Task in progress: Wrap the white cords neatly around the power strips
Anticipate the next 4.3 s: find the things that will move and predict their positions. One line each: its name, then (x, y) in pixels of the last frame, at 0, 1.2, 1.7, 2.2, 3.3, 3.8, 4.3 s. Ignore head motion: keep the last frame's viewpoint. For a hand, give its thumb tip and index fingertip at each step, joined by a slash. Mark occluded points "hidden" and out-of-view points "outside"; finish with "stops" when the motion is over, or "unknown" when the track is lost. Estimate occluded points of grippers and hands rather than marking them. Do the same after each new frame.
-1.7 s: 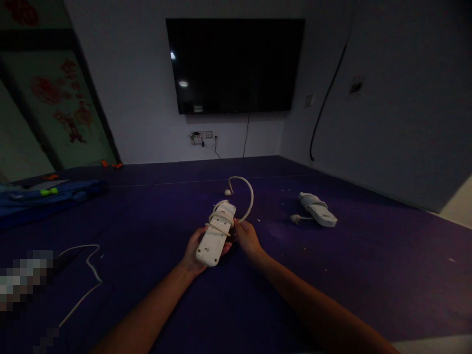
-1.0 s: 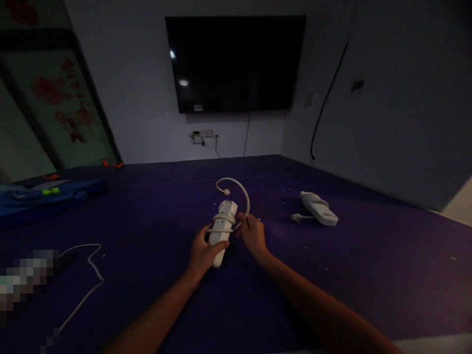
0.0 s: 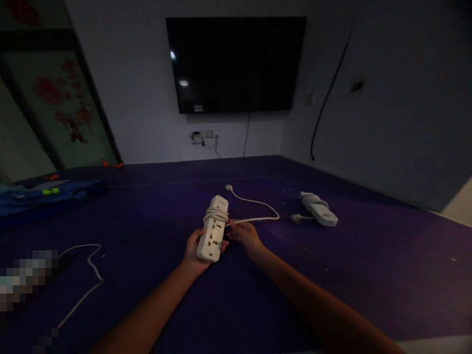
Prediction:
white power strip with cord: (214, 228) (218, 234) (223, 233) (212, 227) (204, 231) (201, 227) (192, 223)
left hand: (208, 230)/(218, 225) (220, 238)/(221, 228) (228, 242)/(214, 219) (218, 234)/(213, 221) (202, 220)/(209, 223) (198, 221)/(203, 216) (185, 219)/(199, 208)
right hand: (229, 222)/(227, 224) (234, 218)/(230, 223) (233, 220)/(232, 223) (233, 217)/(228, 219) (244, 208)/(239, 210) (254, 207)/(247, 209) (242, 224)/(241, 223)

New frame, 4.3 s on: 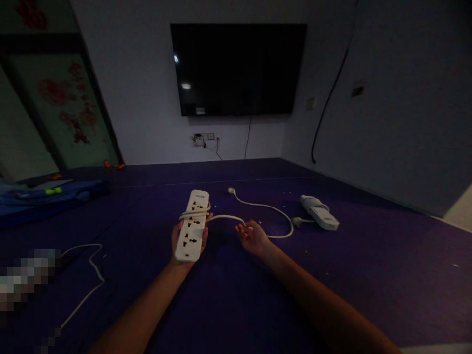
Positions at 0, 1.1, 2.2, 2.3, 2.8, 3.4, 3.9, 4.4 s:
white power strip with cord: (193, 224) (211, 235) (219, 232) (219, 231) (200, 227) (212, 230) (218, 232) (223, 231)
left hand: (186, 220)/(200, 210) (203, 233)/(218, 228) (230, 247)/(205, 219) (230, 246)/(203, 219) (195, 223)/(200, 214) (205, 231)/(215, 223) (206, 229)/(222, 226) (228, 252)/(216, 223)
right hand: (243, 226)/(242, 225) (241, 218)/(237, 222) (234, 221)/(229, 220) (234, 222)/(229, 219) (242, 216)/(237, 215) (239, 228)/(229, 219) (229, 232)/(232, 230) (234, 228)/(237, 235)

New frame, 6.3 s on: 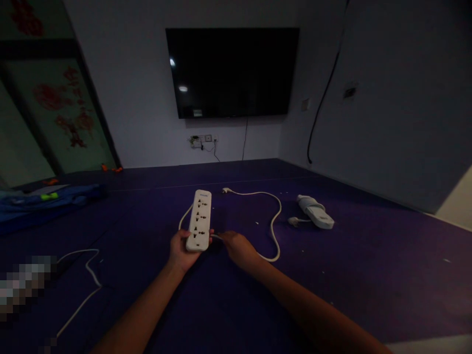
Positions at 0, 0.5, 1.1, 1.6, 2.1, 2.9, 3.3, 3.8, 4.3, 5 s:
white power strip with cord: (200, 219) (180, 212) (156, 219) (168, 216) (179, 225) (166, 218) (166, 205) (169, 207) (168, 208) (141, 228)
left hand: (191, 234)/(201, 216) (182, 221)/(181, 210) (155, 223)/(156, 212) (166, 226)/(173, 213) (164, 232)/(182, 223) (152, 225)/(173, 215) (140, 223)/(166, 212) (174, 215)/(181, 209) (191, 217)/(193, 229) (172, 213)/(177, 225)
right hand: (226, 244)/(215, 240) (227, 242)/(222, 230) (243, 236)/(249, 248) (250, 202)/(247, 207) (235, 197)/(235, 195) (188, 191)/(189, 200) (185, 189)/(188, 196) (178, 193)/(179, 200) (173, 198)/(179, 204) (305, 322)/(305, 321)

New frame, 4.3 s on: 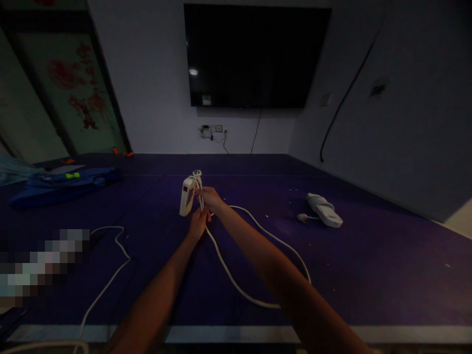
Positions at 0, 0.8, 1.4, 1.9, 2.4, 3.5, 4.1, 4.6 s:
white power strip with cord: (187, 196) (164, 212) (166, 219) (180, 206) (183, 200) (182, 201) (189, 200) (194, 201)
left hand: (208, 206)/(209, 216) (190, 201)/(194, 212) unknown
right hand: (193, 187)/(198, 193) (310, 303)/(310, 303) (404, 289)/(395, 286) outside (320, 307)/(315, 303) (292, 260)/(283, 262) (251, 215)/(248, 210) (250, 212)/(246, 216)

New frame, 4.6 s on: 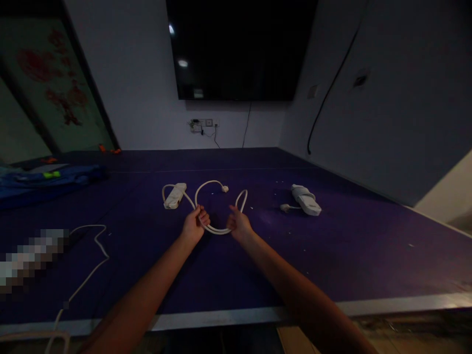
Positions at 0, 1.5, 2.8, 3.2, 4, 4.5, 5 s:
white power strip with cord: (176, 196) (189, 196) (198, 199) stops
left hand: (200, 207)/(201, 210) (209, 212)/(201, 218) (210, 206)/(214, 212) (209, 208)/(209, 210) (205, 204)/(215, 216) (219, 220)/(214, 216) (205, 224)/(211, 206)
right hand: (233, 204)/(229, 208) (229, 206)/(227, 209) (216, 221)/(215, 217) (210, 229)/(211, 225) (216, 211)/(217, 210) (220, 205)/(220, 209) (220, 206)/(221, 210)

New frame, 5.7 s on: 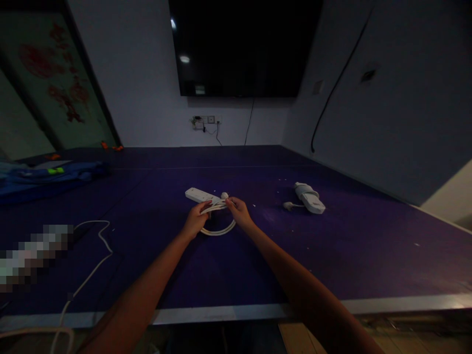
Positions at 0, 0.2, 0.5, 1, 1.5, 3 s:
left hand: (210, 216)/(214, 202) (211, 215)/(213, 202) (215, 219)/(217, 205) (219, 217)/(211, 195) (228, 230)/(228, 228) (166, 177)/(172, 187)
right hand: (226, 200)/(224, 206) (227, 199)/(226, 207) (229, 198)/(228, 208) (230, 200)/(227, 207) (230, 202)/(226, 210) (219, 215)/(219, 214)

